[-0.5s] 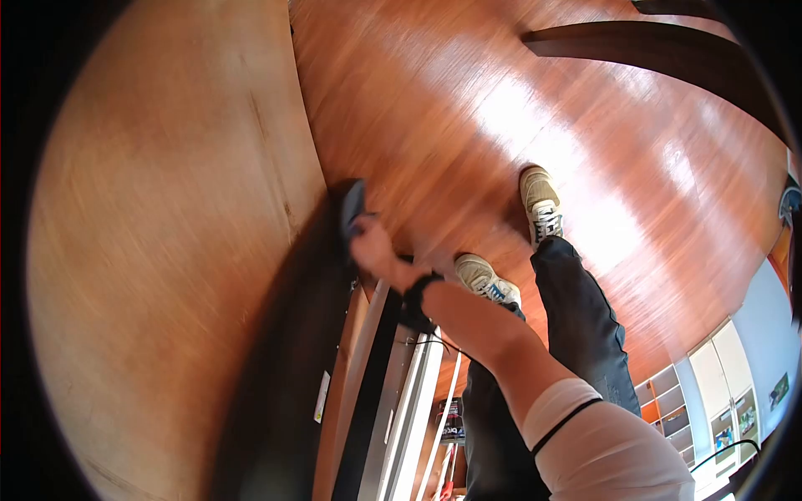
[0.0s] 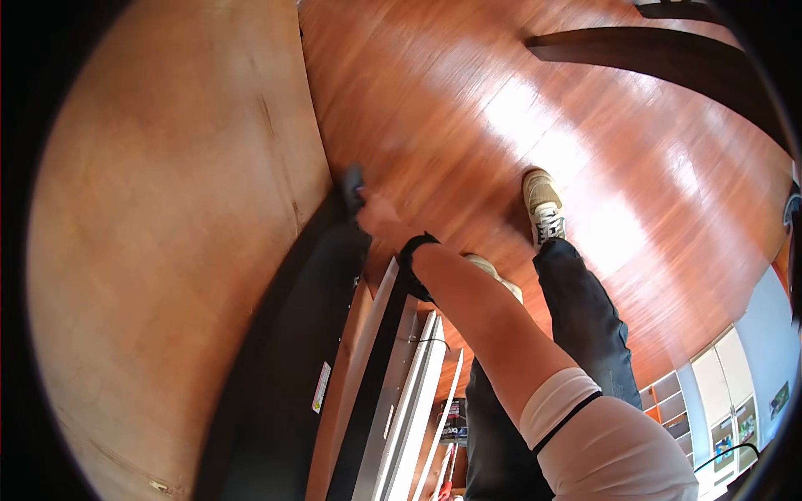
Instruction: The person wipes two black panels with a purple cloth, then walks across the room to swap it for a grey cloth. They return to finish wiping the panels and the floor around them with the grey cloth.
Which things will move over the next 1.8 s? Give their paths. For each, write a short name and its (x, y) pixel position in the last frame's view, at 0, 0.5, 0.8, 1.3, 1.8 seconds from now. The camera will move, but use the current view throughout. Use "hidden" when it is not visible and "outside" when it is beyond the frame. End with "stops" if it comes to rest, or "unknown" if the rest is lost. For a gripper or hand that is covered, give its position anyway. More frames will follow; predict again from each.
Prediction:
grey cloth: hidden (350, 388) (677, 367) hidden hidden

